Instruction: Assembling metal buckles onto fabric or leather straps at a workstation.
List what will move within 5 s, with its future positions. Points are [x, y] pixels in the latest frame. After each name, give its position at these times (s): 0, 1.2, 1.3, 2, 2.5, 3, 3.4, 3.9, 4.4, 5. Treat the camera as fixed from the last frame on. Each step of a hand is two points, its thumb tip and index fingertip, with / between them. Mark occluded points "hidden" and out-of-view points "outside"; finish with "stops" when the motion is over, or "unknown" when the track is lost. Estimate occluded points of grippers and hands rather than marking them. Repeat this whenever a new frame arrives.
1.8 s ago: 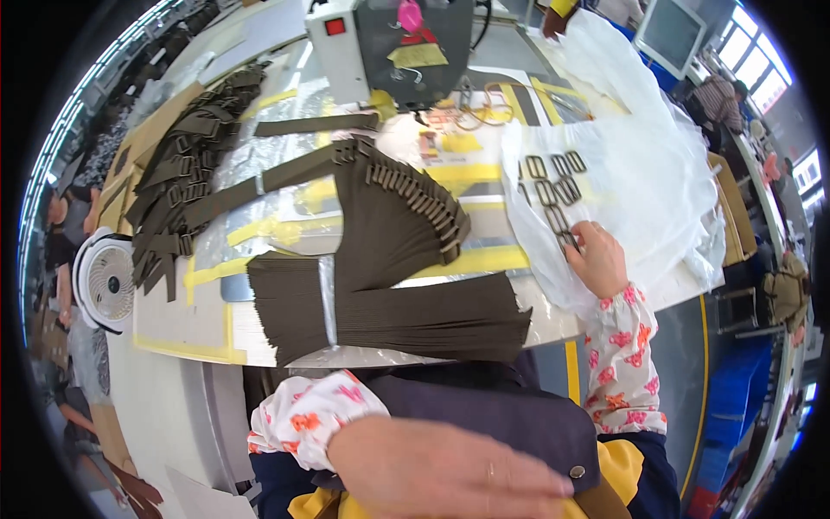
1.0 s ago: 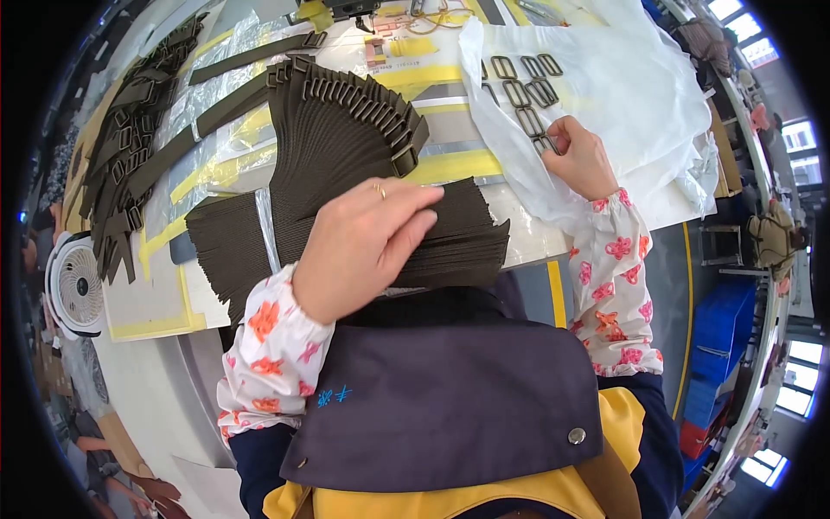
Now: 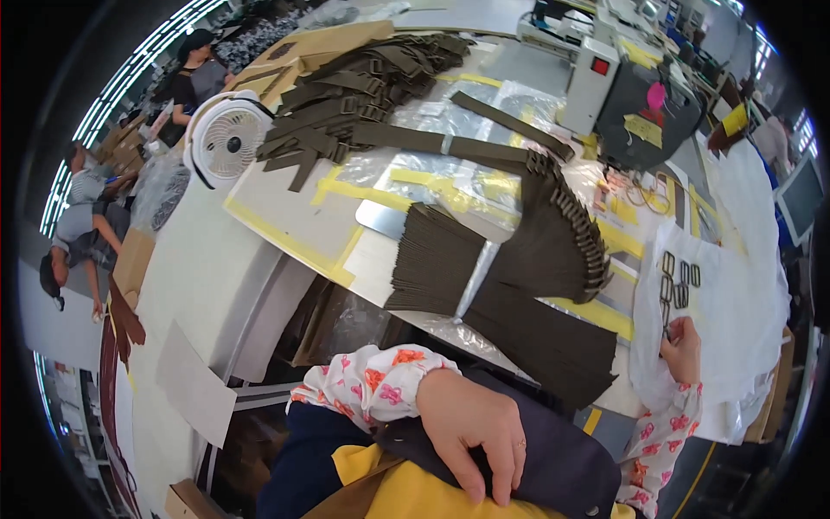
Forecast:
tied bundle of olive webbing straps: [512, 279] [537, 286] [536, 291] [526, 285] [534, 303] [537, 294] [539, 303] [531, 291] [545, 294] [544, 293]
metal slider buckle: [668, 332] [618, 308] [611, 301] [564, 287] [574, 289] [585, 300] [583, 289] [583, 289] hidden hidden
metal slider buckle: [665, 311] [665, 311] [665, 311] [665, 311] [665, 311] [665, 311] [669, 307] [647, 338] [624, 314] [610, 305]
left hand: [475, 495]/[514, 493] [584, 287]/[587, 282] [583, 293]/[587, 289] [559, 298]/[554, 293] [570, 290]/[574, 266] [573, 305]/[581, 298] [572, 282]/[575, 276] [581, 328]/[572, 326] [583, 294]/[585, 290] [579, 288]/[586, 280]
right hand: [665, 338]/[673, 326] [630, 312]/[636, 296] [618, 304]/[623, 289] [566, 290]/[569, 287] [586, 291]/[584, 285] [666, 303]/[673, 299] [665, 302]/[671, 298] [648, 350]/[641, 335] [627, 316]/[627, 295] [616, 300]/[611, 290]

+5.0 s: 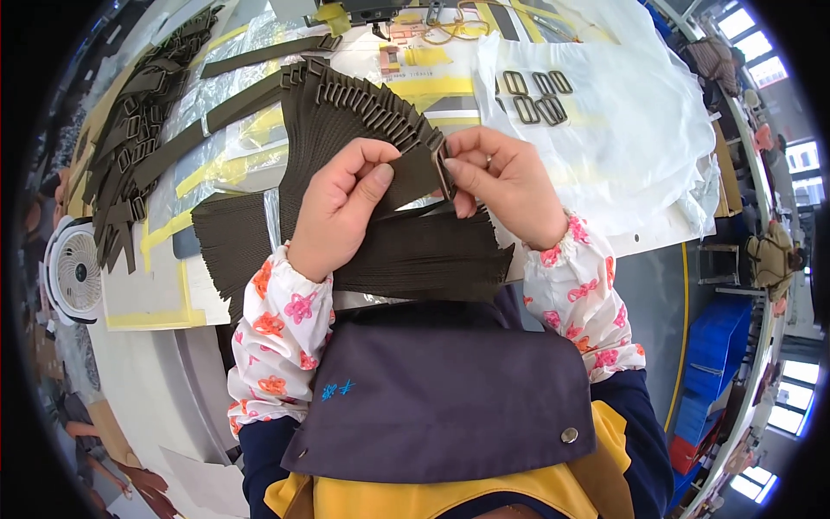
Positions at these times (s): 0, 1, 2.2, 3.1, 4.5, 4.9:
tied bundle of olive webbing straps: [350, 208] [345, 214] [349, 212] [321, 211] [315, 197] [303, 193]
metal slider buckle: [442, 173] [382, 172] [420, 173] hidden hidden hidden
metal slider buckle: [554, 109] [554, 109] [554, 109] [554, 109] [445, 132] [403, 131]
left hand: [392, 174]/[398, 160] [384, 202]/[377, 196] [364, 192]/[335, 117] [315, 127]/[286, 83] [389, 141]/[396, 146] [378, 134]/[388, 141]
right hand: [453, 161]/[442, 152] [396, 175]/[398, 167] [446, 162]/[455, 150] [419, 275]/[415, 207] [469, 149]/[471, 144] [435, 152]/[437, 129]

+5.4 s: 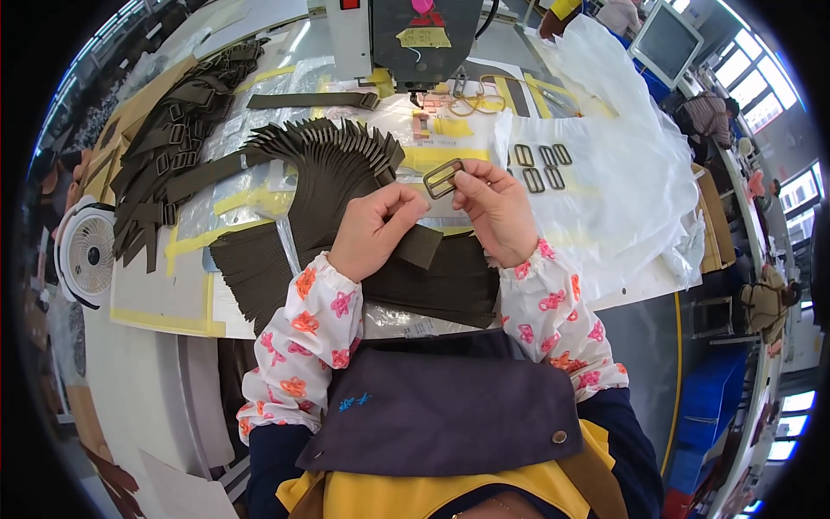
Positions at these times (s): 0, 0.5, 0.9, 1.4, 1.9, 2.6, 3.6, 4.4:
metal slider buckle: [444, 179] [430, 230] [402, 231] [387, 200] [380, 206] [404, 186] hidden hidden
metal slider buckle: [554, 178] [554, 178] [554, 178] [554, 178] [554, 178] [553, 176] [433, 220] [389, 214]
left hand: [416, 203]/[412, 206] [412, 191]/[412, 201] [401, 181]/[403, 195] [389, 218]/[388, 212] [378, 218]/[371, 203] [438, 242]/[428, 243] [415, 202]/[419, 196] [385, 220]/[374, 214]
right hand: [465, 173]/[460, 166] [433, 211]/[424, 199] [417, 218]/[410, 205] [398, 209]/[396, 204] [392, 217]/[395, 211] [557, 181]/[564, 170] [434, 212]/[429, 210] [395, 219]/[401, 218]

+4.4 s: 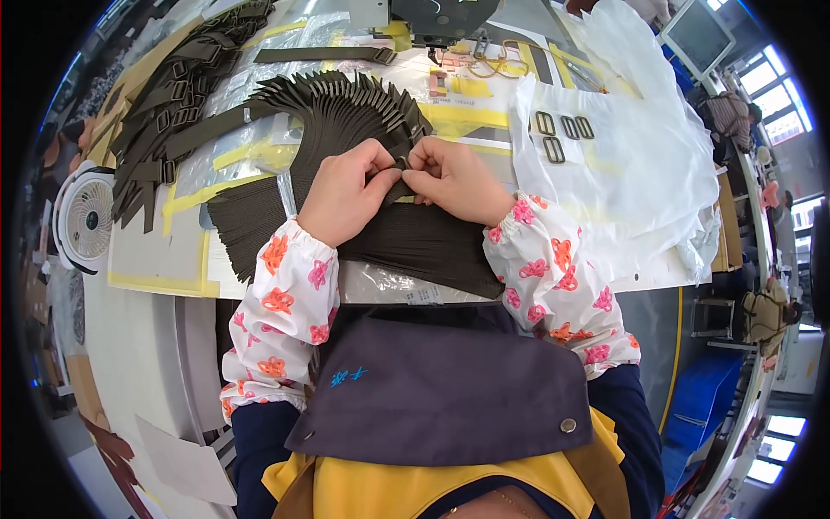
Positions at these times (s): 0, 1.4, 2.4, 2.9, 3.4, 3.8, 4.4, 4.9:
tied bundle of olive webbing straps: [348, 195] [355, 178] [334, 196] [352, 186] [361, 186] [343, 193] [334, 189] [334, 196]
metal slider buckle: [552, 149] [496, 131] [391, 153] [401, 168] hidden hidden hidden hidden
metal slider buckle: [569, 127] [569, 127] [569, 127] [569, 127] [568, 119] [552, 123] [515, 133] [452, 146]
left hand: [396, 175]/[384, 168] [414, 144]/[418, 135] [390, 168]/[383, 165] [395, 171]/[383, 163] [428, 154]/[428, 146] [460, 215]/[442, 214] [464, 177]/[458, 170] [413, 147]/[416, 143]
right hand: [407, 175]/[413, 174] [504, 132]/[488, 128] [408, 152]/[415, 156] [414, 167]/[416, 162] [559, 112]/[566, 110] [581, 129]/[582, 123] [534, 139]/[514, 128] [464, 137]/[457, 116]

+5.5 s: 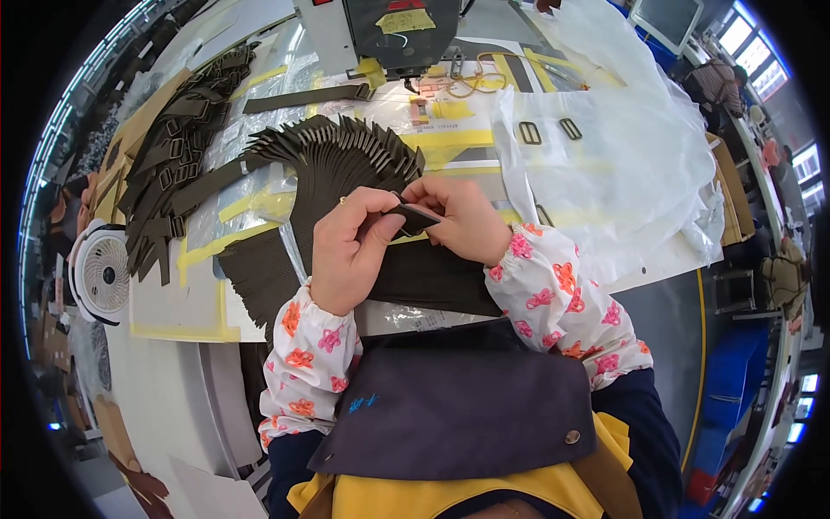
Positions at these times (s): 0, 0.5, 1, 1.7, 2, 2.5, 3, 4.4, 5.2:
metal slider buckle: [405, 208] [392, 219] hidden hidden hidden hidden hidden hidden hidden
metal slider buckle: [529, 132] [529, 132] [529, 132] [549, 147] [498, 200] [484, 191] [427, 209] hidden hidden
metal slider buckle: [571, 128] [571, 128] [571, 128] [571, 128] [571, 128] [571, 128] [571, 128] [570, 122] [470, 179]
left hand: [401, 217]/[394, 207] [382, 220]/[375, 215] [429, 215]/[425, 200] [459, 227]/[444, 231] [457, 241]/[441, 237] [429, 180]/[428, 174] [424, 215]/[422, 204] [438, 233]/[435, 224] [413, 189]/[415, 181]
right hand: [408, 210]/[410, 202] [400, 227]/[404, 221] [530, 124]/[537, 117] [556, 145]/[553, 144] [504, 200]/[497, 197] [489, 190]/[477, 189] [427, 207]/[425, 203] [561, 120]/[572, 116] [480, 168]/[461, 166]

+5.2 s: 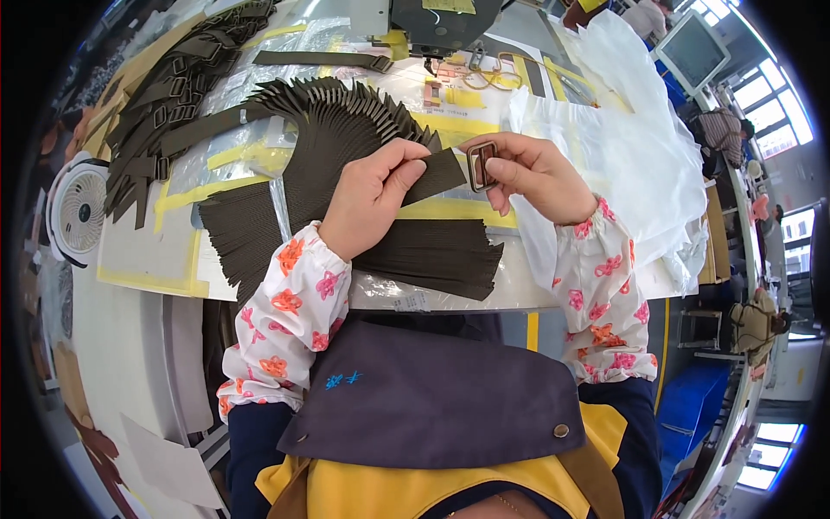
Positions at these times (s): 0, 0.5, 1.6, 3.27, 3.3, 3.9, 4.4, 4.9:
tied bundle of olive webbing straps: [340, 201] [340, 206] [359, 210] [347, 207] [347, 206] [345, 203] [341, 203] [345, 197]
metal slider buckle: [481, 166] [427, 185] [445, 187] hidden hidden hidden hidden hidden
metal slider buckle: hidden hidden hidden [459, 190] [469, 186] [419, 191] [396, 190] [388, 196]
left hand: [419, 166]/[423, 159] [425, 189]/[427, 176] [429, 179]/[429, 166] [434, 173]/[428, 191] [430, 168]/[423, 188] [427, 196]/[424, 171] [378, 205]/[366, 205] [376, 200]/[368, 194]
right hand: [492, 158]/[471, 152] [438, 177]/[433, 177] [535, 152]/[537, 146] [469, 189]/[466, 188] [478, 184]/[472, 185] [447, 191]/[437, 185] [398, 192]/[404, 189] [394, 202]/[404, 193]

